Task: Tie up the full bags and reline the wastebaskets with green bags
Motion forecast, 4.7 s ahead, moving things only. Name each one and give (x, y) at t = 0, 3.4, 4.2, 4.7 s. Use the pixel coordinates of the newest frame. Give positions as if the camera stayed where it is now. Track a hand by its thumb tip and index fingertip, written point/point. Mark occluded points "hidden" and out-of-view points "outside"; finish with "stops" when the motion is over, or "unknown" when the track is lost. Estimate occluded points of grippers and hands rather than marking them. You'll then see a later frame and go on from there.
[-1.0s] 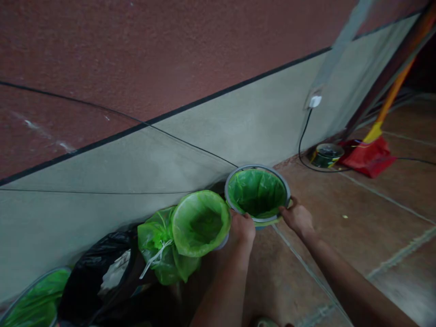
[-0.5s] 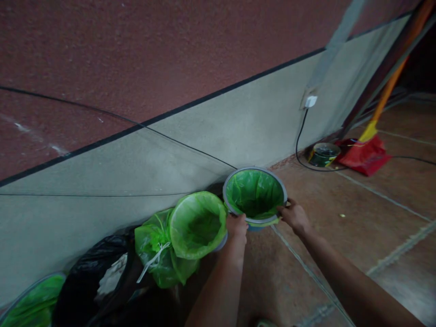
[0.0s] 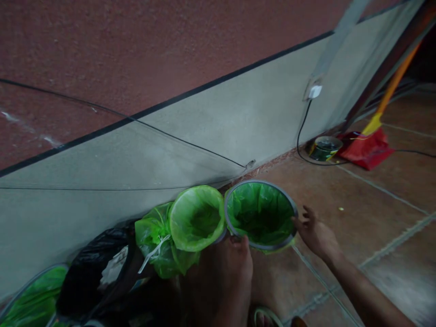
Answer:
blue wastebasket with green liner and grey rim: (261, 215) (274, 232) (276, 233) (259, 193)
left hand: (242, 236)/(236, 232) (232, 220)/(235, 220) unknown
right hand: (292, 213)/(300, 202) (326, 232)/(316, 237) (301, 261)/(305, 260) (277, 210)/(280, 212)

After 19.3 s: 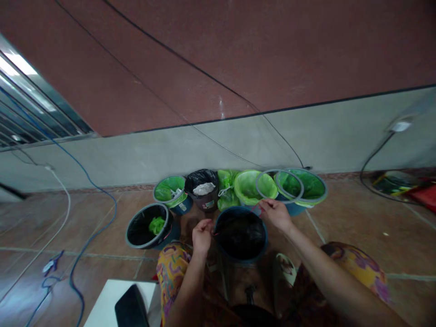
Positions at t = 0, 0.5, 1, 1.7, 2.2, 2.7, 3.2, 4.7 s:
black trash bag with red drawstring: (241, 235) (244, 234) (242, 226) (243, 227) (244, 228) (243, 230) stops
left hand: (213, 223)/(213, 222) (235, 210)/(236, 207) (235, 199)/(241, 196) (240, 201)/(242, 209) (246, 212)/(250, 214) (244, 202)/(245, 211) (241, 213)/(247, 213) (231, 211)/(233, 216)
right hand: (259, 202)/(257, 208) (246, 197)/(247, 204) (236, 198)/(237, 203) (243, 189)/(244, 195) (236, 193)/(237, 199) (246, 204)/(244, 210) (249, 206)/(243, 207) (254, 213)/(251, 214)

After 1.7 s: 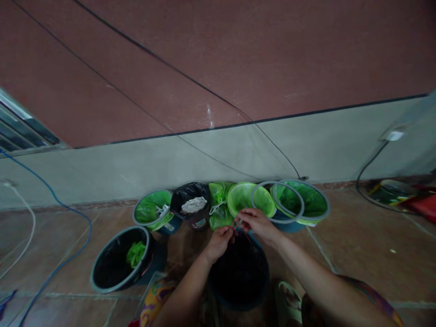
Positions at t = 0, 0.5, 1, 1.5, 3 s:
left hand: (235, 228)/(237, 237) (242, 241)/(246, 243) (239, 229)/(241, 240) (236, 242)/(243, 241) (224, 239)/(226, 245)
right hand: (237, 214)/(239, 222) (228, 222)/(230, 227) (241, 232)/(240, 238) (245, 233)/(238, 234) (252, 240)/(248, 241)

